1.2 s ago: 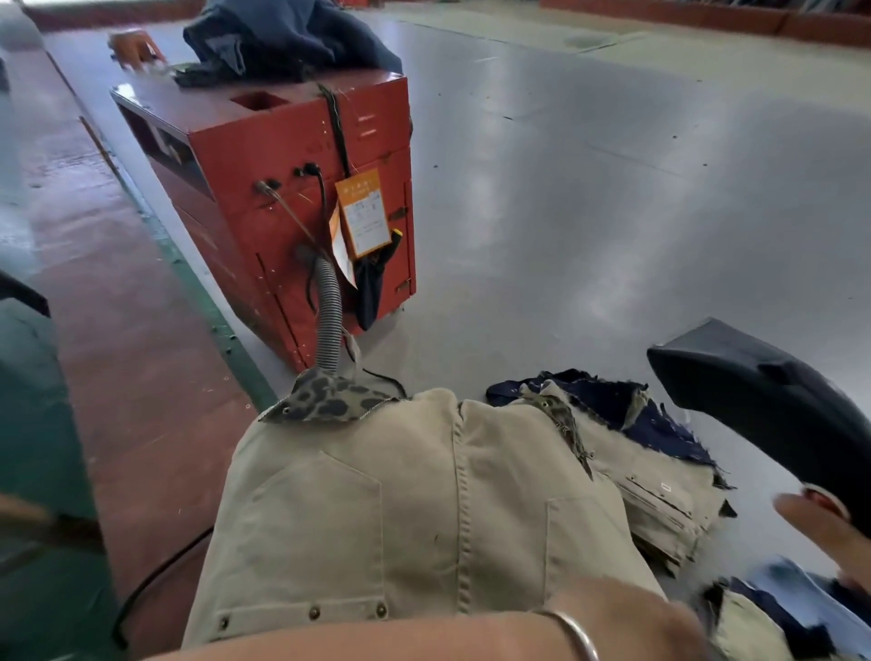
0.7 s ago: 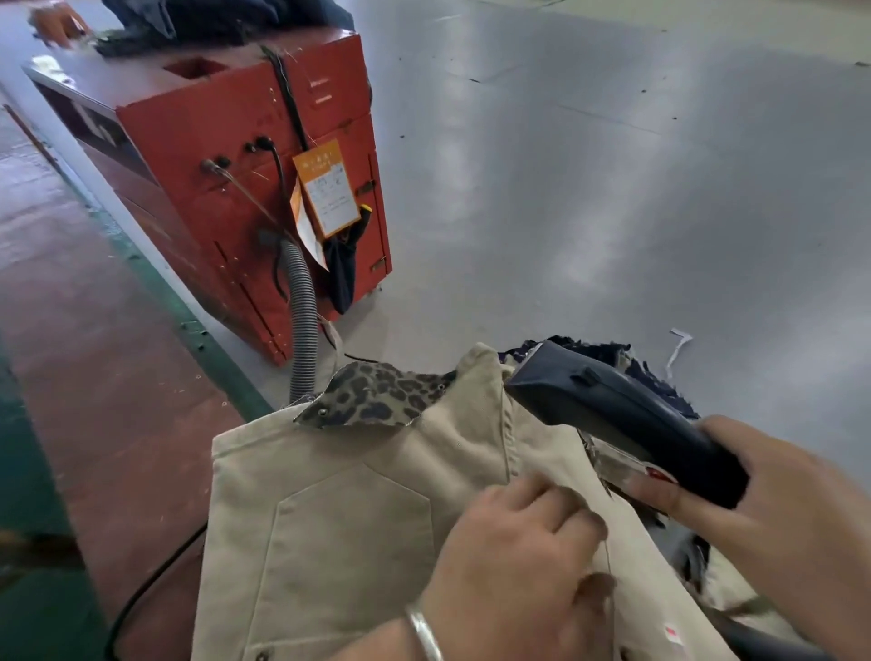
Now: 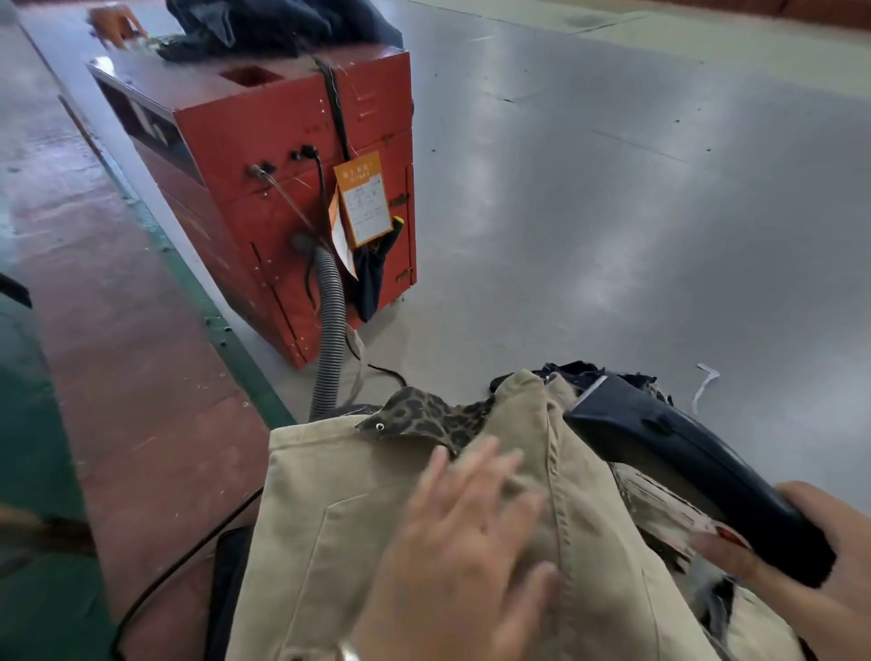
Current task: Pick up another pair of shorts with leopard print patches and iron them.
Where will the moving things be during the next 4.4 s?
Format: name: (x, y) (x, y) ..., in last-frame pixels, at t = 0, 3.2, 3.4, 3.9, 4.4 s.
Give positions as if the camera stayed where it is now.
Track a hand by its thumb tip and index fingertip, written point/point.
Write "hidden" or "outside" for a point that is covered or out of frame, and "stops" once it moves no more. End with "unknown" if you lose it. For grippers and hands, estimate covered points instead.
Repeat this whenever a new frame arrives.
khaki shorts with leopard print patches: (470, 538) (486, 531) stops
black handheld garment tool with hose: (694, 470) (725, 433) (727, 440) (592, 394) (667, 417)
left hand: (551, 570)/(548, 502) (633, 581)/(557, 451) (609, 627)/(550, 529) (625, 601)/(567, 524) (621, 578)/(567, 524)
right hand: (725, 551)/(764, 520) (765, 531)/(767, 489) (769, 538)/(754, 475) (625, 425)/(647, 418) (718, 474)/(700, 449)

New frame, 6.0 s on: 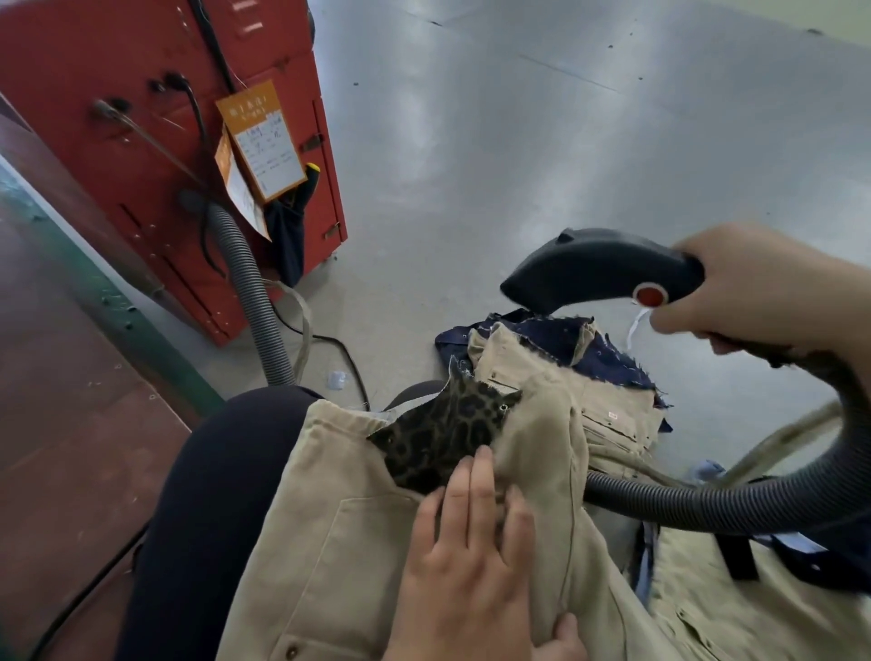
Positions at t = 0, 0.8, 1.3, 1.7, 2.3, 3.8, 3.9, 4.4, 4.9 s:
black handheld garment tool with hose: (603, 268) (592, 297) (481, 324) (582, 365) (572, 302) (619, 317) (643, 351) (551, 334) (514, 364)
left hand: (558, 628)/(496, 523) (558, 623)/(500, 527) (557, 647)/(497, 532) (558, 632)/(498, 525) (559, 636)/(500, 522) (553, 639)/(498, 522) (554, 636)/(500, 522) (557, 647)/(500, 525) (557, 642)/(501, 527)
right hand: (644, 315)/(658, 304) (645, 357)/(655, 342) (519, 351)/(535, 345) (634, 409)/(643, 395) (611, 354)/(622, 342) (655, 384)/(666, 369) (684, 426)/(677, 397) (588, 382)/(596, 370) (545, 396)/(568, 389)

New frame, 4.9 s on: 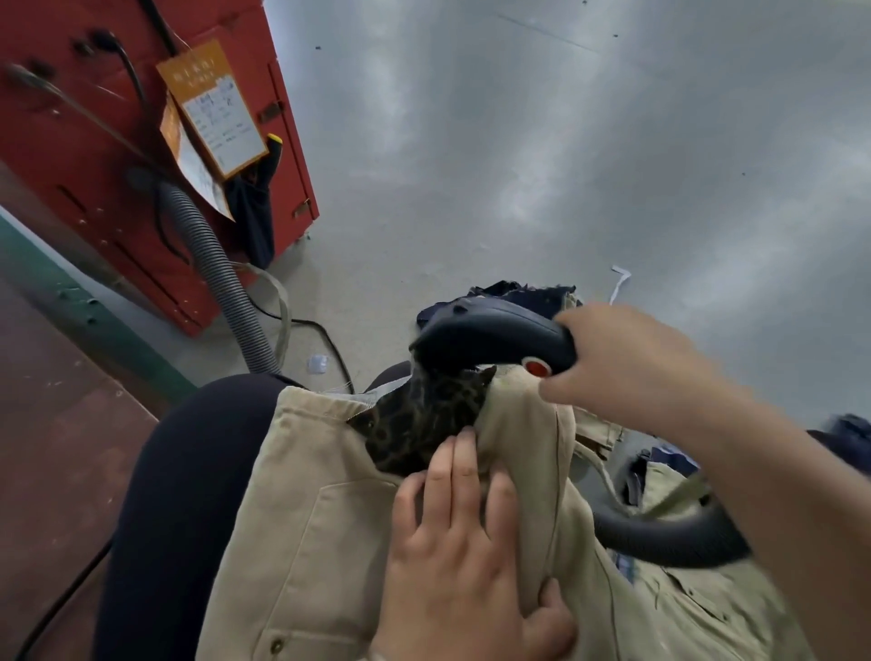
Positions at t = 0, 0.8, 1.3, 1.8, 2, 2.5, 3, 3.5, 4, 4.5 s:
khaki shorts with leopard print patches: (401, 515) (408, 517) (405, 530) (399, 533) (395, 528) (406, 526) (410, 518) (411, 540) (399, 521) (404, 524)
black handheld garment tool with hose: (495, 338) (457, 293) (563, 333) (491, 380) (527, 282) (515, 388) (569, 271) (404, 381) (443, 295) (421, 285)
left hand: (549, 613)/(489, 503) (550, 608)/(501, 498) (557, 574)/(500, 480) (543, 593)/(491, 507) (550, 597)/(496, 505) (547, 581)/(491, 487) (564, 581)/(511, 499) (268, 509)/(265, 469) (249, 514)/(255, 469) (243, 521)/(248, 475)
right hand: (529, 370)/(551, 361) (504, 325)/(513, 317) (602, 419)/(595, 367) (531, 427)/(558, 420) (553, 331)/(577, 330) (550, 457)/(579, 437) (593, 341)/(623, 335) (455, 385)/(471, 379) (490, 353)/(503, 342) (450, 320)/(482, 314)

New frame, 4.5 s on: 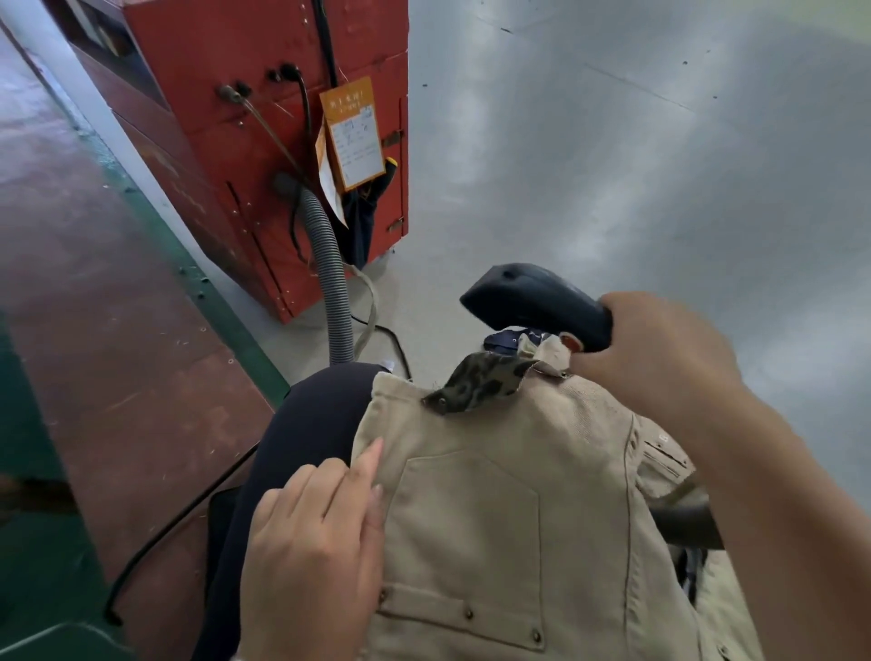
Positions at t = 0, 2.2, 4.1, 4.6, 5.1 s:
khaki shorts with leopard print patches: (504, 518) (539, 517) hidden hidden hidden
black handheld garment tool with hose: (538, 305) (700, 416) (604, 406) hidden hidden
left hand: (366, 482)/(368, 445) outside/(618, 627) unknown
right hand: (559, 342)/(592, 341) (686, 526)/(723, 490) (596, 503)/(639, 490) unknown

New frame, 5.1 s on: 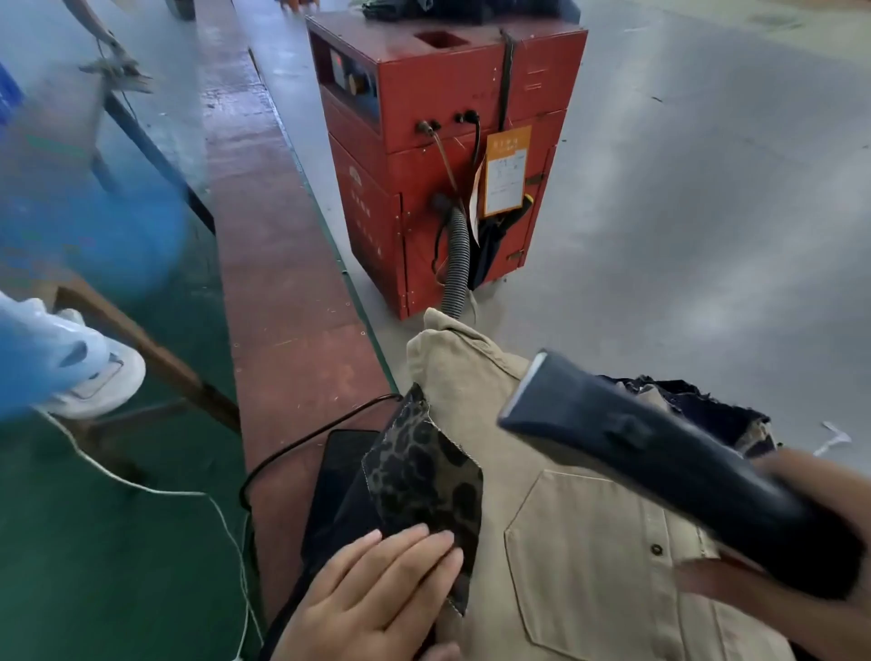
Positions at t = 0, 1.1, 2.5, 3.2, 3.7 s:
khaki shorts with leopard print patches: hidden (563, 486) (554, 483) (547, 492) (544, 492)
black handheld garment tool with hose: hidden (594, 422) hidden (557, 289) (511, 415)

